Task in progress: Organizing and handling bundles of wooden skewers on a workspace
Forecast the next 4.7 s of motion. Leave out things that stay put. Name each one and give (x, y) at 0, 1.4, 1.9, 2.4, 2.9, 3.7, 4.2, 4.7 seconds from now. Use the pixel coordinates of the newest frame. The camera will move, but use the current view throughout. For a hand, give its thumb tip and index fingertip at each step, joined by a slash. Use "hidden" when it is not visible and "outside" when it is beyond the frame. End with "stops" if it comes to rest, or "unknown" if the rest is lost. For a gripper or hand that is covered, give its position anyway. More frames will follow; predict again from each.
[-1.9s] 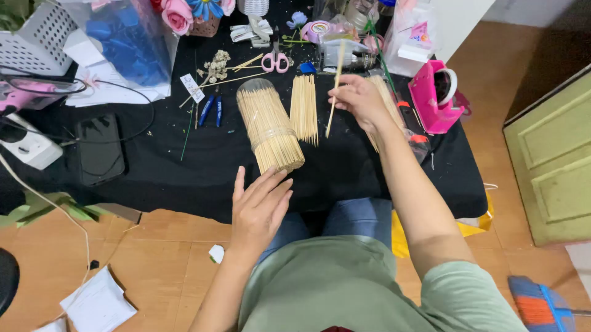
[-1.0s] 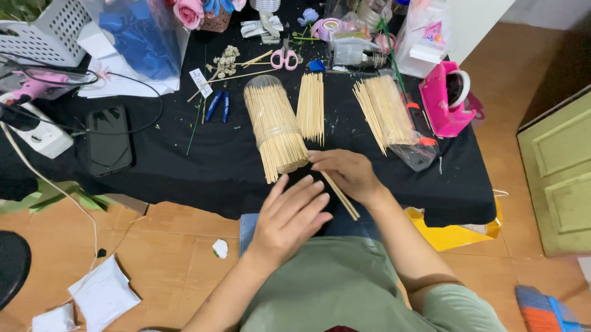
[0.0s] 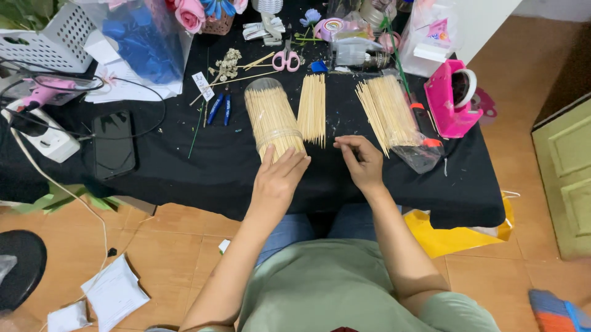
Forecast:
few wooden skewers: hidden hidden hidden (327, 99) (351, 133) (292, 164) hidden hidden
left hand: (301, 168)/(309, 156) (305, 178)/(299, 161) (302, 192)/(301, 176) (302, 193)/(302, 179) (292, 186)/(291, 173) (320, 223)/(334, 214) (298, 177)/(304, 168) (295, 166)/(293, 156)
right hand: (343, 144)/(339, 139) (320, 106)/(327, 112) (319, 104)/(333, 108) (325, 99)/(330, 106) (348, 133)/(352, 123) (289, 155)/(284, 152) (321, 148)/(315, 143) (345, 141)/(341, 139)

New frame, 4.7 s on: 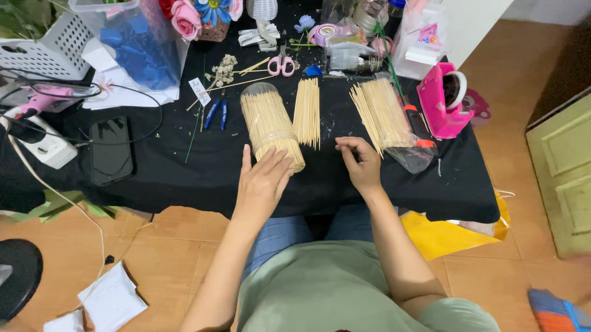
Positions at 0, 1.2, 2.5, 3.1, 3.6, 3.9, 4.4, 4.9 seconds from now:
few wooden skewers: hidden hidden (348, 151) (289, 165) hidden hidden hidden hidden
left hand: (294, 169)/(292, 160) (282, 190)/(282, 180) (292, 201)/(295, 190) (316, 214)/(328, 211) (301, 179)/(306, 168) (297, 171)/(302, 162) (300, 168)/(302, 158) (278, 159)/(274, 147)
right hand: (343, 144)/(339, 142) (314, 101)/(328, 107) (337, 153)/(340, 146) (288, 156)/(284, 153) (332, 145)/(329, 143) stops

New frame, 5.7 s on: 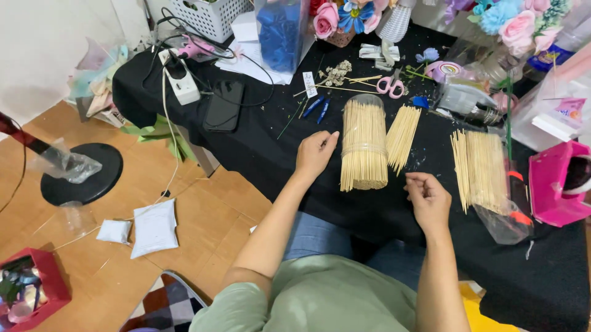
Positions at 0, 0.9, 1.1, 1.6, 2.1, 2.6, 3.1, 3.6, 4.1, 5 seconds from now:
few wooden skewers: hidden hidden hidden (444, 133) (444, 176) (401, 216) (386, 174) (390, 167) hidden hidden
left hand: (336, 135)/(332, 148) (342, 142)/(335, 154) (341, 142)/(334, 153) (340, 142)/(333, 155) (340, 141)/(334, 153) (396, 238)/(397, 209) (398, 227)/(406, 224) (389, 195)/(388, 187) (395, 203)/(396, 179) (400, 220)/(405, 209)
right hand: (410, 182)/(408, 175) (409, 137)/(414, 145) (411, 137)/(415, 144) (439, 131)/(438, 134) (434, 182)/(438, 180) (393, 185)/(386, 184) (382, 178)/(383, 170) (414, 175)/(414, 170) (417, 171)/(416, 165) (406, 139)/(425, 140)

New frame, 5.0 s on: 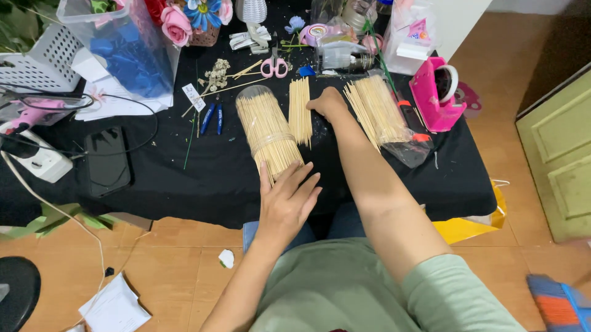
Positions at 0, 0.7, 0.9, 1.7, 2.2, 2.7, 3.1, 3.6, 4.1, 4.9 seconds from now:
few wooden skewers: hidden (331, 82) (355, 89) (297, 164) hidden hidden hidden hidden hidden hidden
few wooden skewers: hidden hidden hidden hidden hidden hidden hidden hidden (311, 104) (352, 136)
left hand: (321, 188)/(320, 176) (311, 192)/(311, 182) (311, 193)/(313, 184) (333, 211)/(341, 205) (307, 173)/(310, 162) (304, 164)/(305, 153) (286, 164)/(285, 153) (239, 134)/(238, 126) stops
right hand: (306, 107)/(323, 101) (325, 94)/(329, 88) (341, 109)/(345, 96) (291, 154)/(288, 150) (317, 149)/(314, 146) (319, 147)/(316, 144) (320, 119)/(323, 111) (306, 107)/(319, 110) (310, 103)/(319, 109) (339, 147)/(341, 144)

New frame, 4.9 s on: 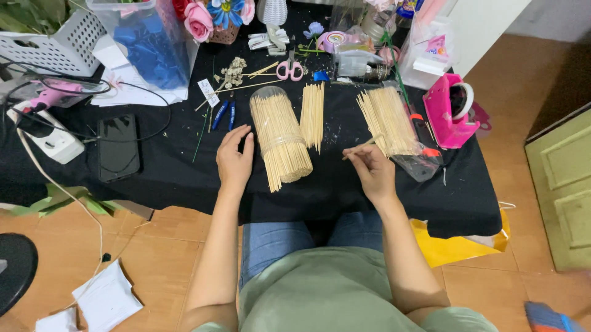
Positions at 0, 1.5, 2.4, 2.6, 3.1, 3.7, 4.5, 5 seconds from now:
few wooden skewers: hidden hidden hidden hidden (349, 99) (366, 161) (306, 164) hidden
left hand: (249, 134)/(250, 126) (304, 178)/(298, 166) (255, 132)/(255, 124) (250, 130)/(252, 124) (250, 132)/(253, 127) (247, 136)/(249, 126) (312, 184)/(315, 176) (305, 164)/(309, 156)
right hand: (349, 155)/(352, 153) (337, 151)/(334, 147) (317, 108)/(327, 113) (321, 104)/(331, 107) (346, 101)/(349, 95) (340, 161)/(343, 157) (314, 157)/(314, 151) (342, 151)/(340, 148)

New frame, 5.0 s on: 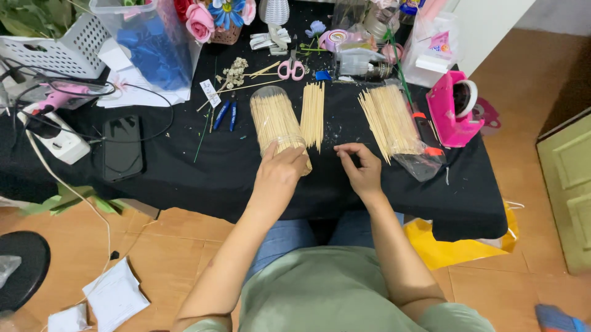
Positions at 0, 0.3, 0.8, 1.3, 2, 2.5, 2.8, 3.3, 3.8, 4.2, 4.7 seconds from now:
few wooden skewers: hidden hidden hidden hidden hidden (333, 102) (372, 108) (335, 176) (294, 159) hidden hidden
left hand: (303, 163)/(308, 155) (301, 162)/(309, 151) (308, 173)/(302, 147) (289, 156)/(278, 142) (247, 134)/(246, 128) (249, 136)/(248, 130) (248, 136)/(247, 129) (261, 156)/(261, 145) (313, 194)/(321, 191) (298, 169)/(298, 162) (304, 172)/(297, 161)
right hand: (341, 151)/(339, 147) (340, 151)/(340, 148) (342, 151)/(340, 148) (342, 144)/(341, 140) (317, 107)/(332, 109) (330, 100)/(329, 101) (365, 116)/(369, 108) (322, 166)/(318, 164) (295, 156)/(290, 152) (333, 152)/(330, 149) (335, 152)/(331, 149)

